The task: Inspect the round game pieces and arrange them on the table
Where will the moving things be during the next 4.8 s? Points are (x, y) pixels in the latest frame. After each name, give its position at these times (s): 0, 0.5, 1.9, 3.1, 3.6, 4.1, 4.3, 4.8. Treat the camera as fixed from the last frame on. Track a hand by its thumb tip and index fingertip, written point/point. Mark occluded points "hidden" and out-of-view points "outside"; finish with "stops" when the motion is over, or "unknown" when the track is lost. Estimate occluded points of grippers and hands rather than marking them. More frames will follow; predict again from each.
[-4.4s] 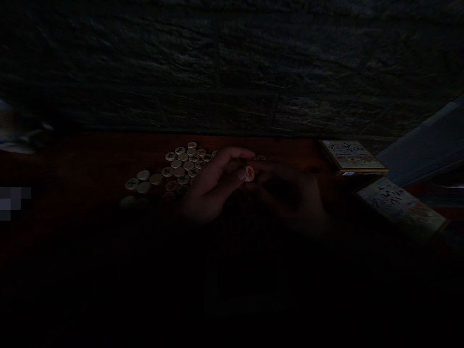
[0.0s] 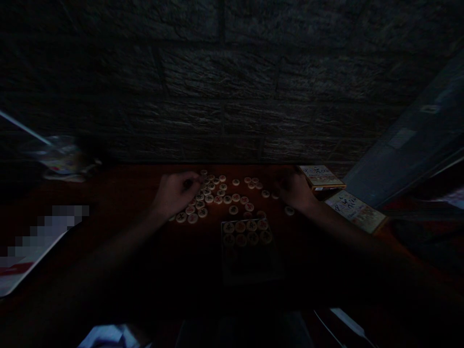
round wooden chess piece with red character: (222, 178) (222, 178) (223, 178) (246, 183) stops
left hand: (198, 181)/(203, 183) (197, 180)/(202, 183) (201, 182)/(206, 187) (246, 184)/(248, 180) (244, 187)/(246, 182) (247, 189)/(247, 184) (244, 186)/(246, 182) (248, 193)/(249, 181)
right hand: (275, 181)/(269, 179) (272, 187)/(265, 184) (223, 179)/(224, 183) (243, 186)/(243, 187) stops

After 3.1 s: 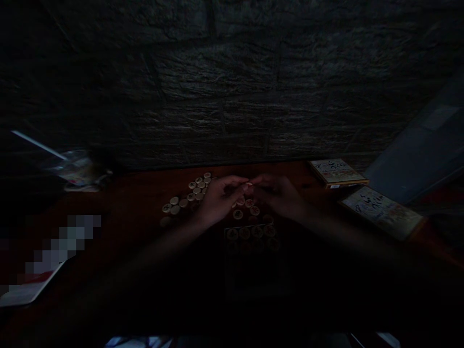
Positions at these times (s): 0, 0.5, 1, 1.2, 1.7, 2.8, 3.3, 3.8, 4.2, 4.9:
left hand: (250, 187)/(252, 182) (247, 191)/(250, 184) (250, 192)/(251, 187) (247, 189)/(249, 185) (252, 197)/(253, 183) (250, 194)/(250, 186) (253, 200)/(255, 187) (252, 198)/(254, 187) (249, 194)/(251, 185) (246, 190)/(247, 184)

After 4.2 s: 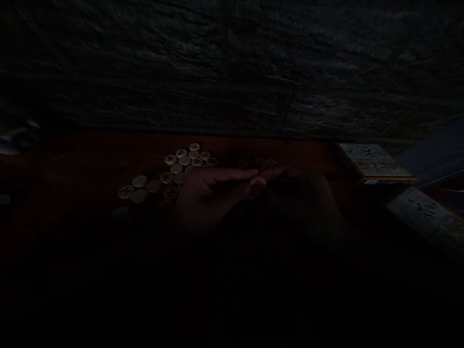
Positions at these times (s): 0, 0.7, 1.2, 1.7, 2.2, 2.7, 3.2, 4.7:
left hand: (259, 185)/(263, 171) (255, 178)/(256, 167) (259, 183)/(257, 168) (263, 180)/(261, 169) (262, 181)/(262, 178) (265, 191)/(254, 163) (267, 188)/(264, 179) (266, 184)/(268, 184)
right hand: (253, 192)/(256, 182) (253, 191)/(254, 175) (254, 192)/(252, 175) (259, 183)/(257, 172) (255, 196)/(253, 176) (254, 196)/(250, 176) (255, 198)/(250, 171) (255, 198)/(252, 172)

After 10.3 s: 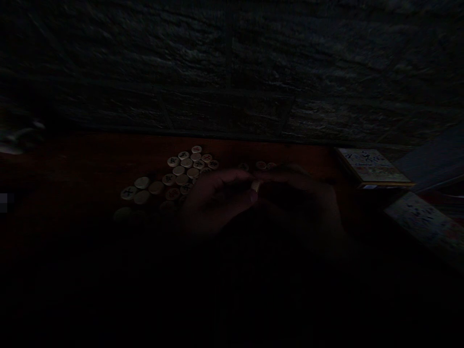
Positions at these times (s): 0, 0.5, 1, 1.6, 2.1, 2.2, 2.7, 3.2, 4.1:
left hand: (262, 190)/(264, 183) (265, 183)/(264, 186) (263, 187)/(264, 169) (265, 197)/(269, 178) (262, 185)/(267, 181) (257, 181)/(266, 179) (258, 196)/(270, 180) (262, 188)/(264, 179) (265, 203)/(268, 181)
right hand: (256, 200)/(254, 177) (257, 198)/(254, 178) (256, 186)/(258, 179) (253, 189)/(253, 192) (259, 186)/(257, 196) (257, 188)/(254, 193) (252, 194)/(257, 191) (257, 190)/(254, 191) (252, 195)/(255, 194)

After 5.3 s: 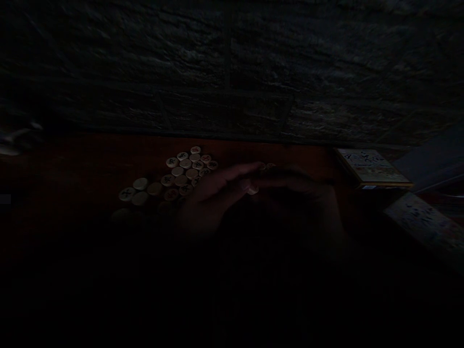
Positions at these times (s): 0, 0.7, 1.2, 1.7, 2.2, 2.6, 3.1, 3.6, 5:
round wooden chess piece with red character: (253, 189) (256, 184) (258, 192) (262, 195) (238, 278) hidden hidden hidden hidden
left hand: (259, 178)/(267, 164) (268, 185)/(269, 173) (266, 188)/(264, 170) (246, 169)/(252, 166) (230, 163)/(239, 155) (238, 196)/(248, 198) (230, 218)/(242, 223) (234, 229)/(243, 235) (231, 229)/(242, 235)
right hand: (256, 198)/(253, 185) (257, 196)/(252, 176) (252, 204)/(249, 183) (261, 206)/(251, 188) (253, 287)/(239, 291) (230, 346)/(214, 295) outside/(223, 326) unknown

